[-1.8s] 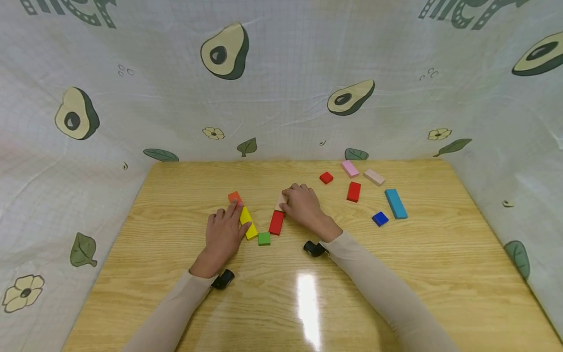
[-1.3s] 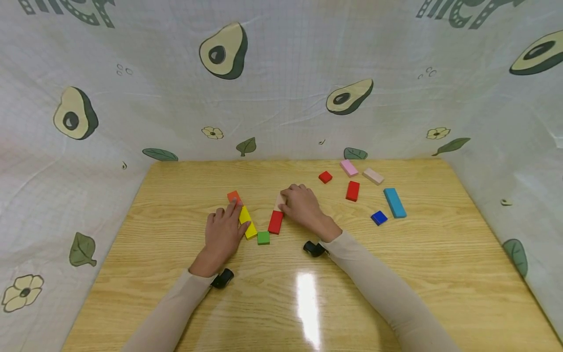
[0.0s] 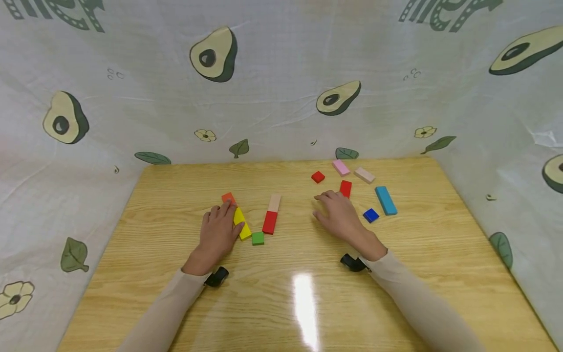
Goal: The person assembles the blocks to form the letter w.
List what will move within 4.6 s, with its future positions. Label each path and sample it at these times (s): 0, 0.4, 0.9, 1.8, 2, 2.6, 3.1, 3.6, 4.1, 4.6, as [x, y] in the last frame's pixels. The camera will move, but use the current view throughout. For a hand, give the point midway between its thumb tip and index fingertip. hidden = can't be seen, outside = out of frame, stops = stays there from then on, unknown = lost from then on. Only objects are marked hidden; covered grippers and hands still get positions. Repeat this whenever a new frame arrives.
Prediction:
dark blue square block: [371, 215] [371, 215] [371, 215] [371, 215] [369, 213] [339, 204] [314, 196] [300, 192] [293, 191] [287, 191]
left hand: [238, 217] [252, 217] [274, 215] stops
right hand: [317, 207] [346, 207] [370, 213] [373, 216] [371, 214] [341, 204] [316, 197] [300, 193] [292, 193] [287, 192]

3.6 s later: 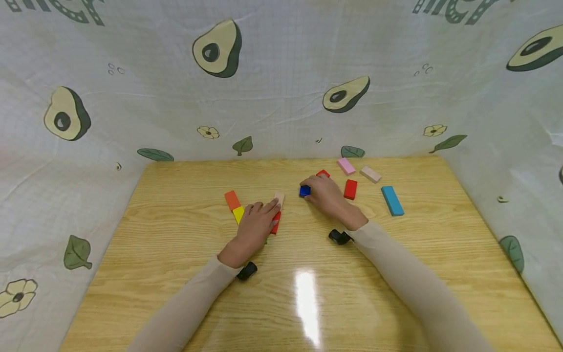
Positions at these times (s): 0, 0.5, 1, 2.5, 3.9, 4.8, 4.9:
dark blue square block: [304, 192] [297, 190] [292, 190] stops
red rectangular block: [350, 190] [350, 190] [350, 190] [350, 190] [342, 192] [307, 204] [306, 205]
right hand: [304, 192] [297, 192] [291, 190] [320, 183] [343, 192] [306, 207] [305, 207]

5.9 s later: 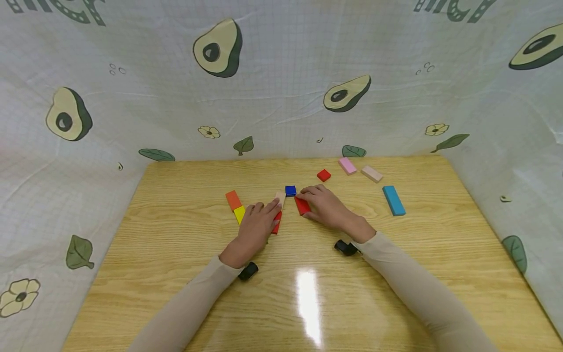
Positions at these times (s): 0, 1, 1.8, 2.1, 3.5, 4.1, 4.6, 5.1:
natural wood rectangular block: [372, 173] [372, 173] [372, 173] [371, 173] [370, 175] [358, 184] [337, 207] [322, 219]
right hand: [301, 207] [336, 198] [378, 180] [378, 180] [372, 175] [363, 184] [340, 207] [322, 222]

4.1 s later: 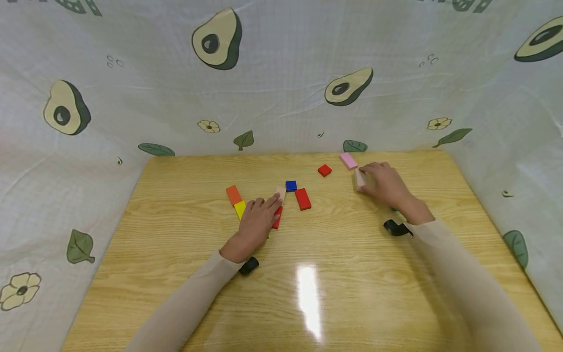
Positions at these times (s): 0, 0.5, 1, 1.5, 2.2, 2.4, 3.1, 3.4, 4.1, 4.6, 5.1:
natural wood rectangular block: [359, 179] [338, 202] [323, 215] [315, 220] stops
right hand: [364, 179] [341, 203] [323, 218] [314, 223] [310, 225] [309, 224] [311, 224] [319, 222] [339, 213] [345, 197] [338, 181]

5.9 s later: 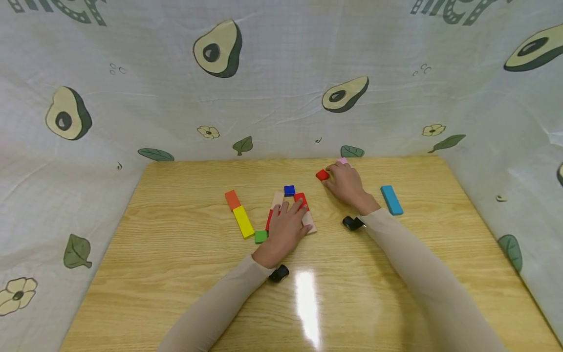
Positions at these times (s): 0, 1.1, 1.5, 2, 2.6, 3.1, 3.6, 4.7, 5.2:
red square block: [322, 175] [323, 187] [327, 203] [328, 224] [325, 236] stops
right hand: [328, 176] [329, 188] [332, 204] [333, 226] [329, 239] [328, 239] [358, 213] [392, 203] [394, 205]

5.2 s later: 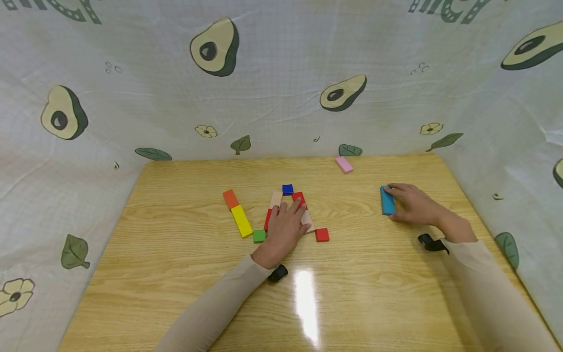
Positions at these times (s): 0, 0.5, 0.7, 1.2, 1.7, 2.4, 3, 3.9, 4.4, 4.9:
long light blue block: [387, 200] [378, 204] [369, 205] [353, 211] [344, 214] [336, 215] stops
right hand: [391, 204] [382, 206] [374, 207] [356, 214] [347, 217] [339, 218] [337, 218] [352, 176] [347, 172] [345, 166]

